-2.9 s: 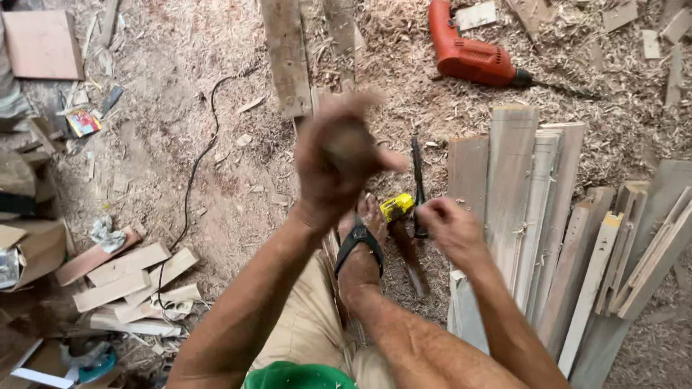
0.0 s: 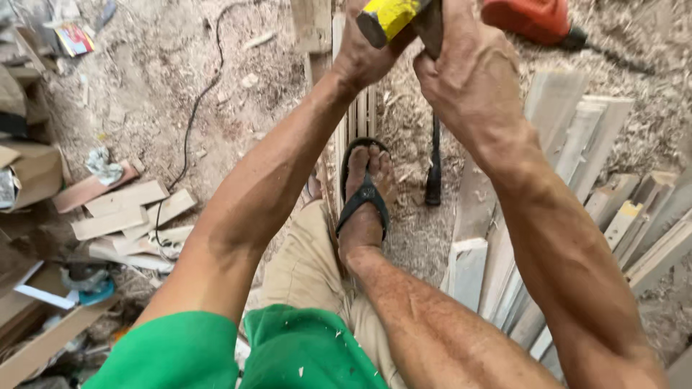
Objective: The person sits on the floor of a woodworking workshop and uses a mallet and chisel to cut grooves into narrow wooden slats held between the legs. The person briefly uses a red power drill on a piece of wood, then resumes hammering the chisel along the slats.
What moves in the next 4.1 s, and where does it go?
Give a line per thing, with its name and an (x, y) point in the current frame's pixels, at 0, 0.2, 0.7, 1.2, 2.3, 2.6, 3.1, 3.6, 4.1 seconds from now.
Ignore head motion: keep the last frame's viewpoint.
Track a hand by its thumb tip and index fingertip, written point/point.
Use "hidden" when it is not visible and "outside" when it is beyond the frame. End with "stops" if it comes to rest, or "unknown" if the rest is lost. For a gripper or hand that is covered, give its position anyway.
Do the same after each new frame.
yellow-headed hammer with wooden handle: (409, 17) (457, 13) (474, 22) (439, 37) (486, 27) (430, 55) (416, 39) (446, 48) (511, 66)
wide steel chisel with rounded grey handle end: hidden hidden outside hidden (377, 8) (379, 34) (385, 85) (392, 132) outside
left hand: (444, 16)/outside (442, 12)/outside outside (440, 26)/(432, 11) (421, 3)/(407, 7) (429, 41)/(424, 17) (419, 51)/(419, 23) (422, 110)/(412, 108) outside
right hand: (437, 40)/(449, 0) (460, 26)/outside (468, 63)/(485, 47) (451, 59)/(472, 31) (472, 62)/(505, 52) (447, 61)/(464, 42) (436, 72)/(445, 42) (449, 93)/(461, 81) (493, 105)/(515, 85)

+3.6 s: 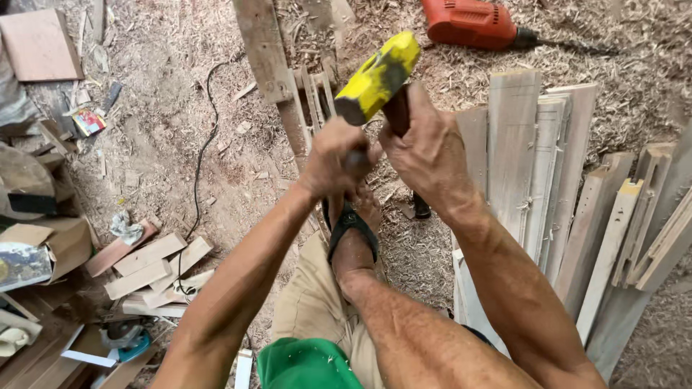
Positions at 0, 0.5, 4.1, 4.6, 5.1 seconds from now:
yellow-headed hammer with wooden handle: (384, 84) (430, 96) (377, 82) (366, 101) (342, 93)
wide steel chisel with rounded grey handle end: (353, 164) (313, 64) hidden hidden hidden
narrow dark chisel with wooden handle end: (421, 203) (421, 203) (421, 203) (421, 203) (420, 183)
left hand: (376, 139)/(365, 140) (355, 56)/(341, 47) unknown
right hand: (397, 121)/(404, 109) (425, 130)/(437, 111) (409, 92)/(414, 61) (401, 117)/(419, 79) (369, 100)/(369, 99)

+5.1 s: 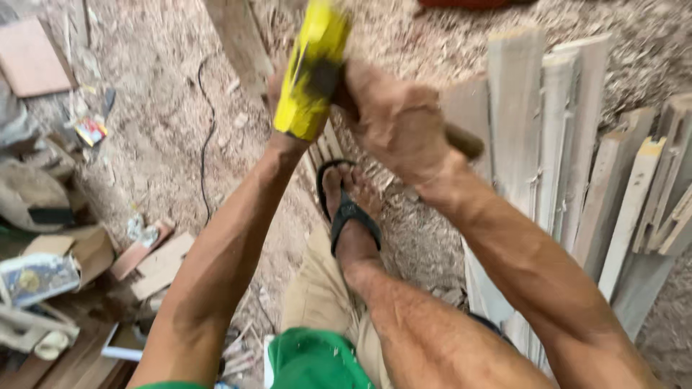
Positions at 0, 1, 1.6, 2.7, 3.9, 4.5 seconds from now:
yellow-headed hammer with wooden handle: (322, 78) (451, 149) (466, 122) (288, 136) (428, 71) (425, 88)
narrow dark chisel with wooden handle end: (421, 158) (421, 123) (175, 60) hidden (294, 92) (199, 41)
left hand: (332, 75)/(328, 56) (422, 204)/(447, 183) (247, 38)/(246, 33) (336, 85)/(330, 95) (326, 58)/(330, 83) outside/(261, 19)
right hand: (353, 83)/(351, 82) (434, 162)/(440, 149) (425, 149)/(430, 146) (346, 132)/(342, 116) (410, 103)/(429, 76) (409, 112)/(425, 81)

